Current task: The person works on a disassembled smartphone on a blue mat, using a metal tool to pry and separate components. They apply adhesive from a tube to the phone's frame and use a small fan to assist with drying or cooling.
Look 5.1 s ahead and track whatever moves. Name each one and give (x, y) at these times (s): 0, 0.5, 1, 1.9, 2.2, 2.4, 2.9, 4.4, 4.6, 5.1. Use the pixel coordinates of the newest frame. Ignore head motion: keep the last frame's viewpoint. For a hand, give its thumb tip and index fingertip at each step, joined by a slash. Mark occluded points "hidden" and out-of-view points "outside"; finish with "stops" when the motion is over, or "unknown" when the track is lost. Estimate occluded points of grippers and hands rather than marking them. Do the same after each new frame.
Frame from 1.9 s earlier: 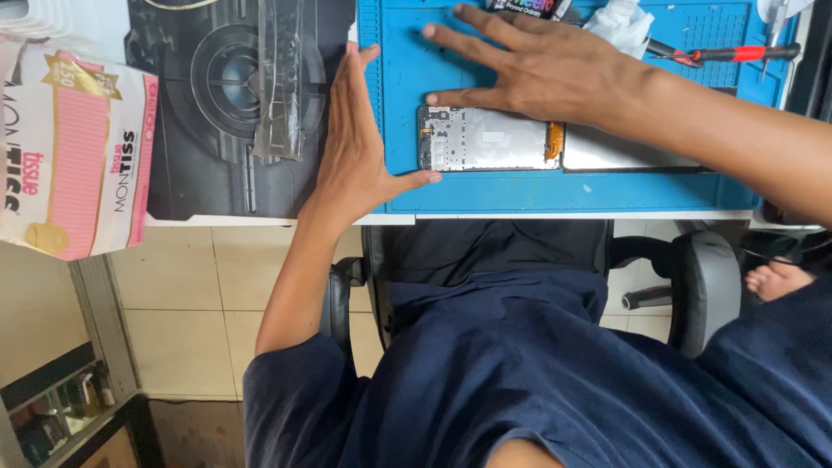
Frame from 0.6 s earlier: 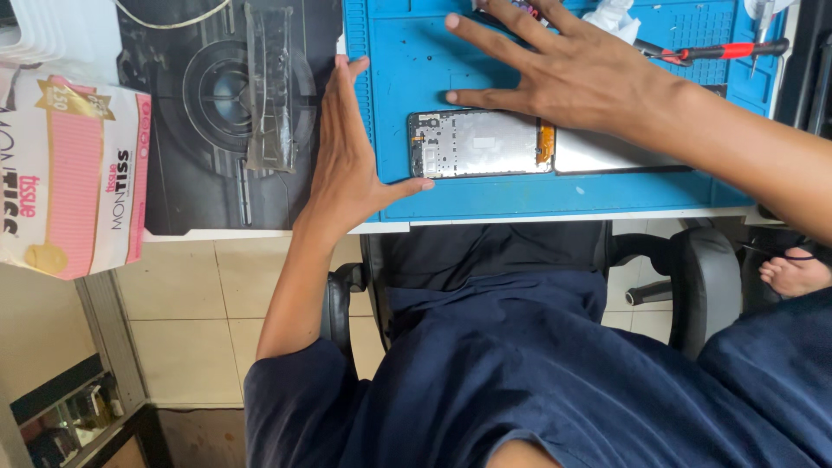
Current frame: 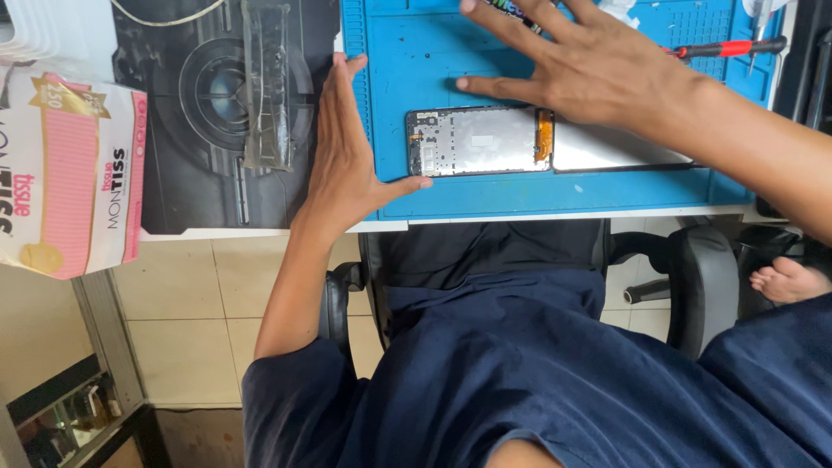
right hand: (540, 74)/(461, 79) (550, 91)/(471, 95) (536, 92)/(462, 94) (520, 107)/(477, 89) (513, 120)/(470, 102) (540, 97)/(497, 80) (536, 105)/(499, 90) (535, 122)/(491, 107) (576, 98)/(534, 84) (566, 110)/(527, 98)

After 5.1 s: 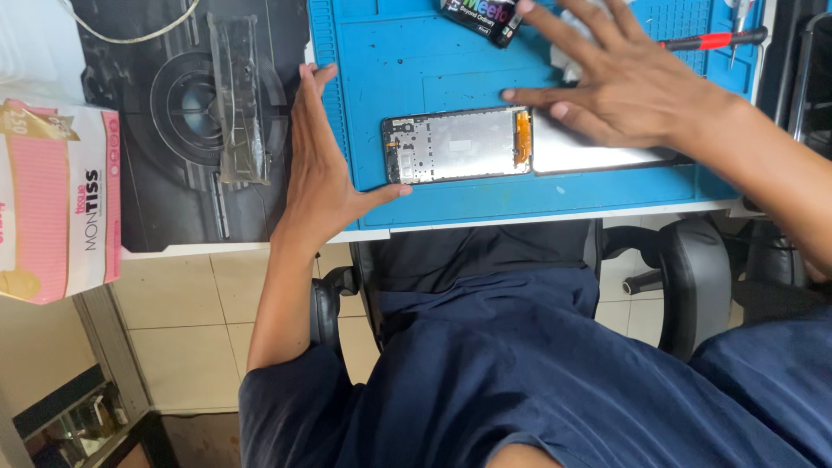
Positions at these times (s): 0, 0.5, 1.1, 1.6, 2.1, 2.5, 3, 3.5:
left hand: (413, 194)/(299, 71) (412, 194)/(301, 70) (411, 195)/(299, 73) (411, 194)/(299, 70) (409, 194)/(297, 72) (410, 194)/(297, 71) (409, 195)/(298, 68) (459, 154)/(450, 96)
right hand: (547, 104)/(508, 93) (553, 105)/(513, 92) (568, 101)/(530, 87) (564, 104)/(529, 88) (569, 101)/(532, 89) (564, 104)/(527, 93) (583, 97)/(557, 79) (713, 56)/(733, 60)

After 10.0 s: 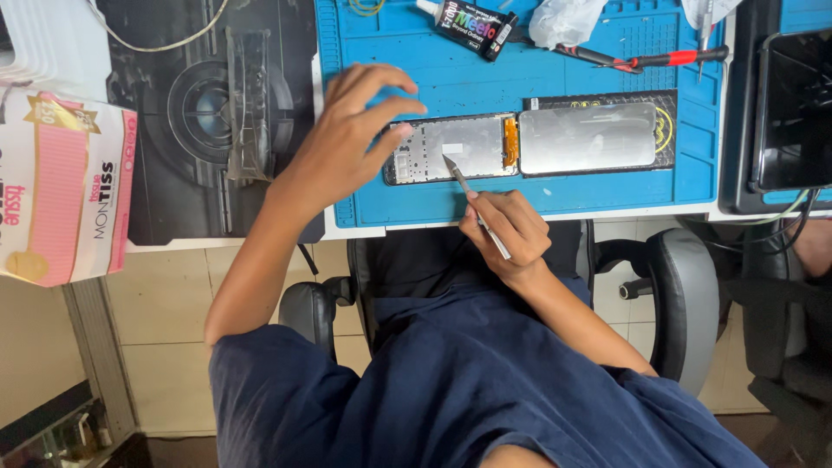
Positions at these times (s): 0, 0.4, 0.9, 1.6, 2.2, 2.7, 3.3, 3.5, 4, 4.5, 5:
left hand: (409, 131)/(414, 112) (421, 145)/(428, 133) (422, 148)/(426, 133) (423, 148)/(426, 132) (430, 150)/(433, 135) (416, 151)/(438, 139) (425, 151)/(439, 145) (429, 143)/(438, 136) (391, 77)/(367, 83) (434, 151)/(440, 147) (430, 155)/(438, 148)

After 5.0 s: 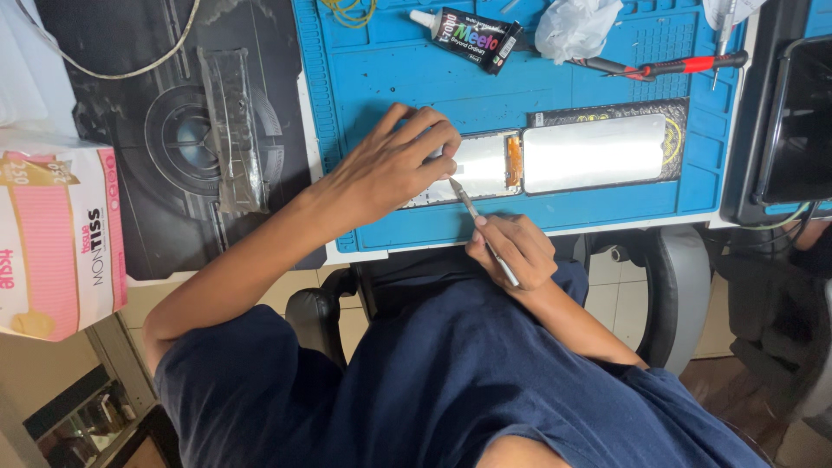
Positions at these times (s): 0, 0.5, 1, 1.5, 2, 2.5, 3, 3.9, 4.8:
silver craft knife: (484, 231) (488, 235) (506, 239) (774, 139) (722, 98) (703, 99) (699, 97) (699, 97) (703, 104)
small white sticker: (458, 169) (454, 167) (395, 77) (323, 82) stops
left hand: (435, 178)/(444, 171) (443, 165)/(441, 158) (379, 89)/(371, 87) (311, 65)/(293, 77) (477, 124)/(475, 112) (480, 144)/(477, 118) (493, 134)/(470, 118) (514, 115)/(500, 111) (487, 104)/(472, 96)
right hand: (474, 223)/(482, 215) (480, 225)/(488, 219) (502, 232)/(507, 223) (745, 131)/(752, 170) (699, 112)/(738, 116) (683, 108)/(723, 115) (678, 107)/(717, 112) (682, 109)/(719, 114) (687, 118)/(724, 120)

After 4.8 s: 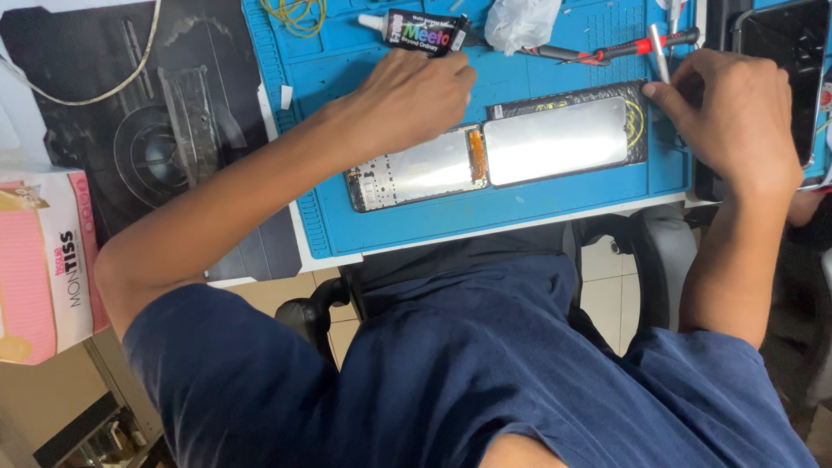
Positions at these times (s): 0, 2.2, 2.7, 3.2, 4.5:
silver craft knife: (666, 78) (694, 116) stops
black Meeto glue tube: (425, 32) (428, 18) (462, 34) (537, 25) hidden
small white glue cap: (369, 21) (378, 4) (405, 28) (455, 19) (420, 78)
silver-backed phone screen panel: (556, 142) (556, 142) (556, 142) (556, 142) (581, 132)
left hand: (453, 101)/(438, 95) (554, 169)/(591, 82) (469, 96)/(450, 64) (463, 15)/outside (558, 165)/(588, 95)
right hand: (651, 93)/(687, 91) (416, 53)/outside (463, 61)/(459, 6) (509, 44)/(520, 26) outside

